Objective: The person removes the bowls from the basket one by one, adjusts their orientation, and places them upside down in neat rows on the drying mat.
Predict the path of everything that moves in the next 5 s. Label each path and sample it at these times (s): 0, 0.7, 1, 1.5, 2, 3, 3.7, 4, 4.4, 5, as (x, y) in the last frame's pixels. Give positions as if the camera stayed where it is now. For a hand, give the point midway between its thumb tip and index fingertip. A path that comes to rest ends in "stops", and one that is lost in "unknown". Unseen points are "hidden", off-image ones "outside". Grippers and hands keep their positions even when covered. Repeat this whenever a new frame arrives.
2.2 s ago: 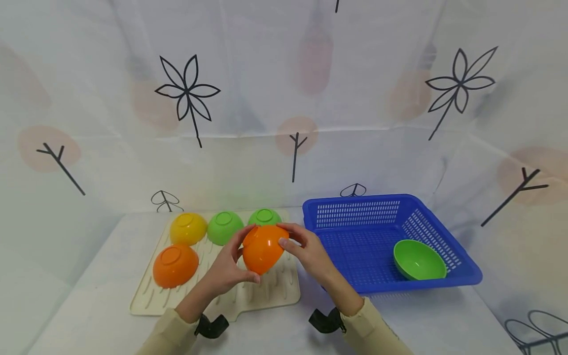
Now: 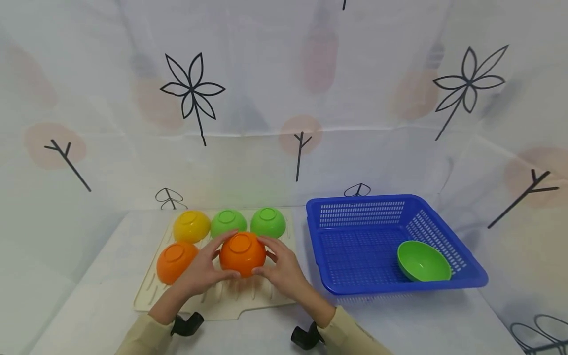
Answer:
orange plastic bowl: (242, 254) (227, 261) stops
green plastic bowl: (424, 262) (424, 262) (424, 262) (424, 262) (424, 262) (424, 262) (424, 262) (424, 262) (410, 261) (401, 252)
left hand: (247, 253) (232, 258) stops
right hand: (261, 254) (249, 266) (247, 269) (247, 270) (249, 261) (347, 216) (413, 224) (412, 235) (416, 245) (417, 240)

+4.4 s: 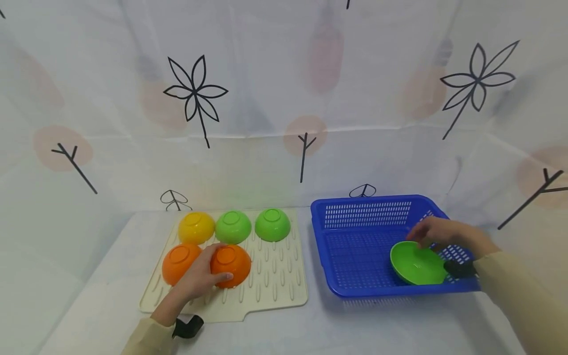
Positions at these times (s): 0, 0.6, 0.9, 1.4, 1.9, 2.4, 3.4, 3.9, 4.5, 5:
green plastic bowl: (418, 263) (409, 255) (402, 246) (382, 232) (359, 231) (321, 249) (271, 268) (271, 268) (273, 265) (273, 263)
right hand: (424, 247) (425, 241) (420, 235) (405, 221) (383, 222) (343, 235) (296, 252) stops

